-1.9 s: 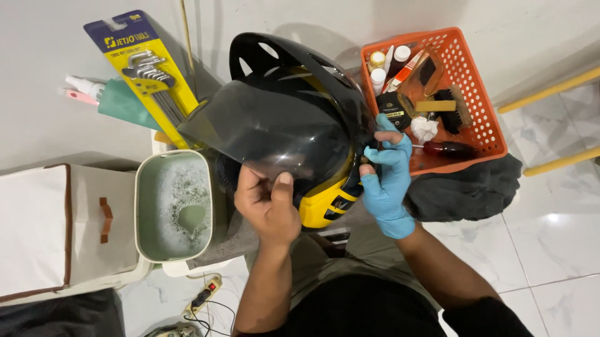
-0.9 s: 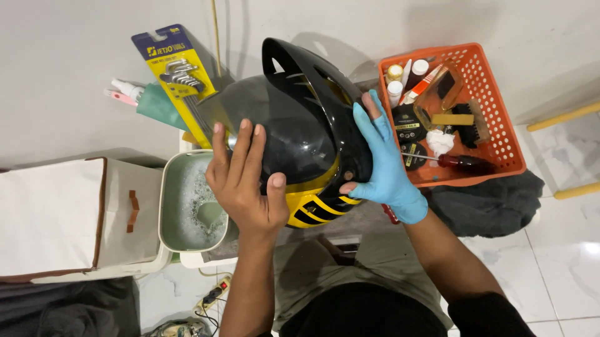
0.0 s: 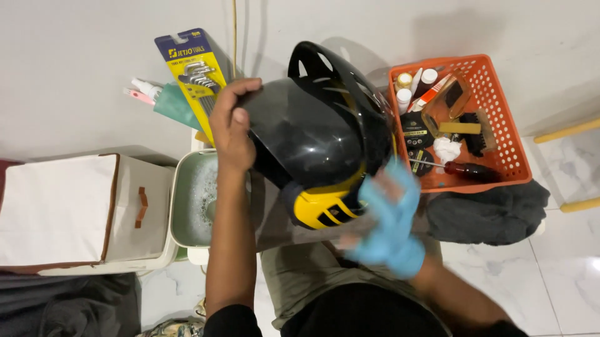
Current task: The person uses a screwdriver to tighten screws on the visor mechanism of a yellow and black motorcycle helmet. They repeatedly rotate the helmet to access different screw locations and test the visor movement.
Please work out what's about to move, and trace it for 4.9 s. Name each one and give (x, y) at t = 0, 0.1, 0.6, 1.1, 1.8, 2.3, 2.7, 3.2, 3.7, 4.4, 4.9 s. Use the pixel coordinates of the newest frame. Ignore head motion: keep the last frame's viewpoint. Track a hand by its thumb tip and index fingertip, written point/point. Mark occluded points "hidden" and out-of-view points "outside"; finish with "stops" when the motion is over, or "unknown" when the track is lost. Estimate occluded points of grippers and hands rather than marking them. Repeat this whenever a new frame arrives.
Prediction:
yellow and black motorcycle helmet: (319, 139) (318, 136) (323, 145) (327, 132) (336, 132) (342, 139) (331, 127) (320, 133) (334, 116) (320, 113) (313, 111)
large screwdriver with red and black handle: (456, 168) (456, 168) (456, 168) (456, 168) (456, 168) (456, 168) (456, 168) (456, 168) (455, 164) (469, 162) (446, 200)
left hand: (238, 110)/(257, 82) (257, 115)/(264, 85) (287, 238)/(240, 141) (310, 192)/(265, 138) (312, 187)/(273, 141) (313, 191)/(278, 149) (284, 170)/(267, 115) (359, 194)/(342, 168) (357, 166)/(349, 153) (308, 152)/(308, 144) (313, 153)/(309, 152)
right hand: (332, 240)/(364, 180) (300, 271)/(316, 221) (363, 218)/(400, 160) (378, 163)/(381, 91) (387, 154)/(396, 93) (393, 165)/(406, 105) (367, 179)/(395, 117) (398, 195)/(402, 148) (462, 167)/(469, 158) (485, 165)/(491, 163) (455, 219)/(457, 185)

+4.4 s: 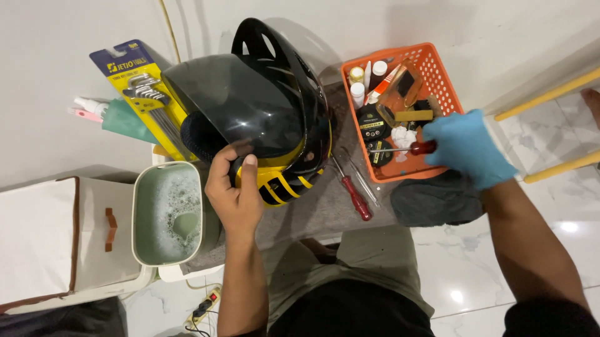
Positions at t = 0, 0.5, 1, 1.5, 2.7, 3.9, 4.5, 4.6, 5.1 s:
yellow and black motorcycle helmet: (255, 116) (249, 115) (248, 113) (253, 111) (250, 115) (246, 115) (243, 116) (244, 117) (253, 121)
large screwdriver with red and black handle: (420, 148) (395, 187) (382, 180) (381, 179) (390, 171) (390, 166) (383, 171) (389, 172) (402, 184)
left hand: (248, 157)/(249, 148) (254, 158)/(251, 157) (256, 155)/(253, 157) (273, 159)/(269, 160) (277, 159)/(272, 161) (273, 156)/(269, 158) (273, 158)/(270, 157) (273, 157)/(270, 155) (291, 174)/(288, 177)
right hand: (435, 148)/(440, 146) (407, 205)/(404, 172) (394, 198)/(392, 166) (432, 193)/(388, 167) (404, 202)/(411, 150) (424, 175)/(419, 162) (403, 198)/(400, 164) (414, 186)/(407, 160) (425, 195)/(410, 173)

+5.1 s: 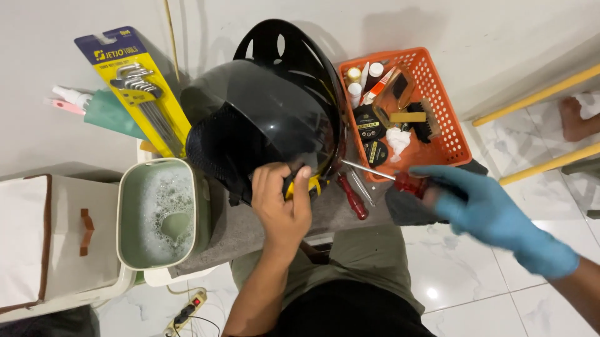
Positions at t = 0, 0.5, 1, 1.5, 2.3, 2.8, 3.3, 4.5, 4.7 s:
yellow and black motorcycle helmet: (266, 116) (271, 124) (265, 123) (257, 135) (266, 143) (263, 146) (267, 152) (270, 164) (272, 161)
large screwdriver with red and black handle: (409, 183) (410, 196) (404, 199) (400, 198) (402, 205) (403, 195) (407, 193) (403, 196) (408, 197)
left hand: (305, 171)/(299, 175) (317, 182)/(309, 184) (307, 182)/(300, 186) (297, 185)/(290, 187) (306, 187)/(297, 186) (303, 186)/(294, 185) (307, 186)/(302, 180) (310, 190)/(304, 179) (313, 188)/(308, 181)
right hand: (431, 194)/(414, 173) (430, 210)/(416, 188) (421, 212)/(404, 191) (423, 215)/(402, 184) (416, 224)/(414, 196) (421, 218)/(427, 189) (436, 197)/(442, 223) (418, 209)/(409, 188) (424, 207)/(409, 190)

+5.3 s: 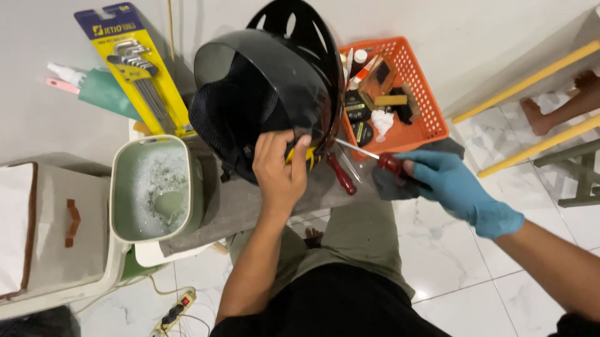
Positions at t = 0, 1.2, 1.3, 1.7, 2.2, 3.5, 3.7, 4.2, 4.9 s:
yellow and black motorcycle helmet: (268, 95) (280, 92) (285, 104) (288, 145) (280, 155) (301, 166) (304, 158) (302, 150) (300, 143)
large screwdriver with red and black handle: (390, 164) (390, 127) stops
left hand: (308, 138)/(300, 140) (250, 139)/(250, 142) (245, 148)/(243, 150) (193, 162)/(210, 155) (214, 156)/(231, 126) (240, 169)/(251, 109) (234, 183)/(245, 110) (213, 200)/(235, 96) (248, 188)/(221, 101)
right hand: (396, 164)/(392, 155) (399, 121)/(399, 101) (397, 120)/(390, 98) (378, 123)/(354, 94) (377, 196)/(362, 132) (395, 133)/(352, 71) (397, 113)/(353, 56) (373, 154)/(334, 73) (376, 148)/(340, 65)

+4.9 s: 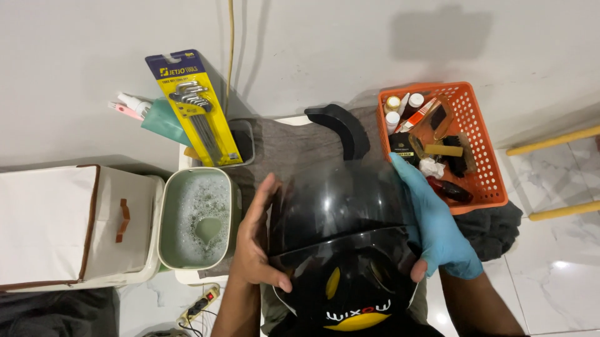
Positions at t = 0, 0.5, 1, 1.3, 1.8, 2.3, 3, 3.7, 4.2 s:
yellow and black motorcycle helmet: (343, 243) (342, 256) (333, 246) (337, 238) (338, 229) (342, 217) (333, 221) (329, 194) (302, 177)
large screwdriver with red and black handle: (439, 186) (439, 186) (439, 186) (439, 186) (439, 186) (439, 186) (438, 182) (475, 165) (478, 204)
left hand: (288, 285)/(270, 178) (288, 290)/(285, 203) (249, 233)/(290, 199) (259, 215)/(269, 198) (267, 234)/(294, 148) (275, 182)/(276, 145) (263, 191)/(288, 184) (274, 232)/(266, 198) (280, 205)/(275, 189)
right hand: (424, 278)/(395, 157) (426, 278)/(385, 186) (408, 209)/(362, 197) (404, 195)/(370, 186) (402, 195)/(350, 152) (381, 152)/(366, 131) (443, 175)/(448, 177) (482, 187)/(492, 182) (489, 232)/(494, 195)

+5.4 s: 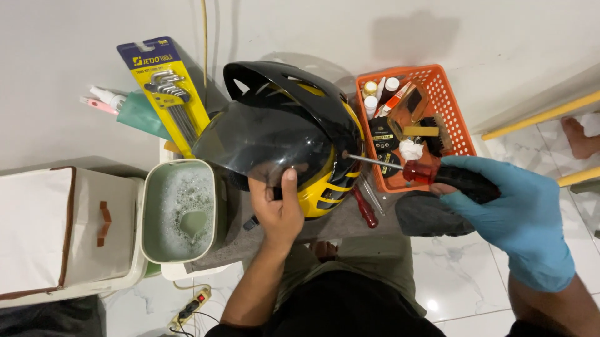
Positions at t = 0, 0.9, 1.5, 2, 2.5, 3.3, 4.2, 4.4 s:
yellow and black motorcycle helmet: (286, 142) (287, 153) (293, 178) (295, 176) (327, 185) (321, 189) (324, 180) (324, 181)
large screwdriver with red and black handle: (420, 172) (438, 170) (456, 189) (460, 190) (472, 169) (382, 146) (372, 145) (373, 147)
left hand: (290, 173)/(282, 160) (314, 199)/(301, 185) (348, 222)/(348, 206) (349, 224)/(352, 202) (382, 233)/(376, 235) (282, 316)/(291, 318) (340, 188)/(326, 118) (339, 182)/(325, 113)
right hand: (437, 186)/(447, 160) (467, 177)/(462, 153) (488, 174)/(479, 186) (490, 174)/(483, 204) (482, 185)/(461, 165) (370, 175)/(387, 137) (367, 177)/(378, 134) (367, 180)/(378, 138)

